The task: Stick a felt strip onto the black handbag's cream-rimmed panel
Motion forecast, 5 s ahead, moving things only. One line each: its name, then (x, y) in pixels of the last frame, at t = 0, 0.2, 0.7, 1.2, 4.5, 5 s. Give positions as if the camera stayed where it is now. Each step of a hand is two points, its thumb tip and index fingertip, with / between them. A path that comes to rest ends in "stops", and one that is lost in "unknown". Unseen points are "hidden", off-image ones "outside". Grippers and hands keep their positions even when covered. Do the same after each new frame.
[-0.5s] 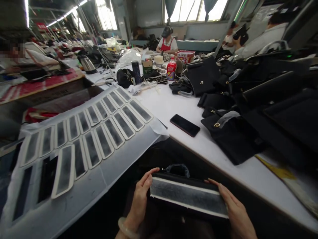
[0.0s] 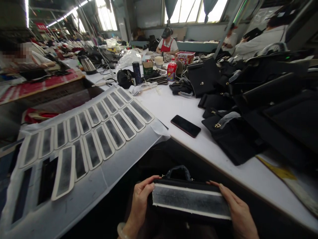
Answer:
black handbag with cream-rimmed panel: (190, 200) (190, 202) (190, 201) (189, 201) hidden (182, 188)
left hand: (153, 181)/(160, 177) (153, 186)/(159, 180) (157, 184)/(161, 182) (159, 185)/(162, 184) unknown

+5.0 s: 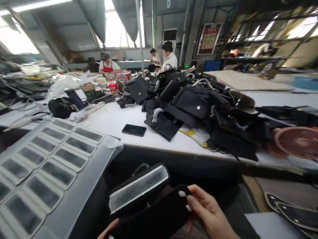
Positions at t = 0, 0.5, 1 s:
black felt strip with white corner tabs: (152, 218) (141, 190) (140, 183)
right hand: (188, 194)/(183, 199) (165, 166)/(169, 174) (161, 165)/(167, 173)

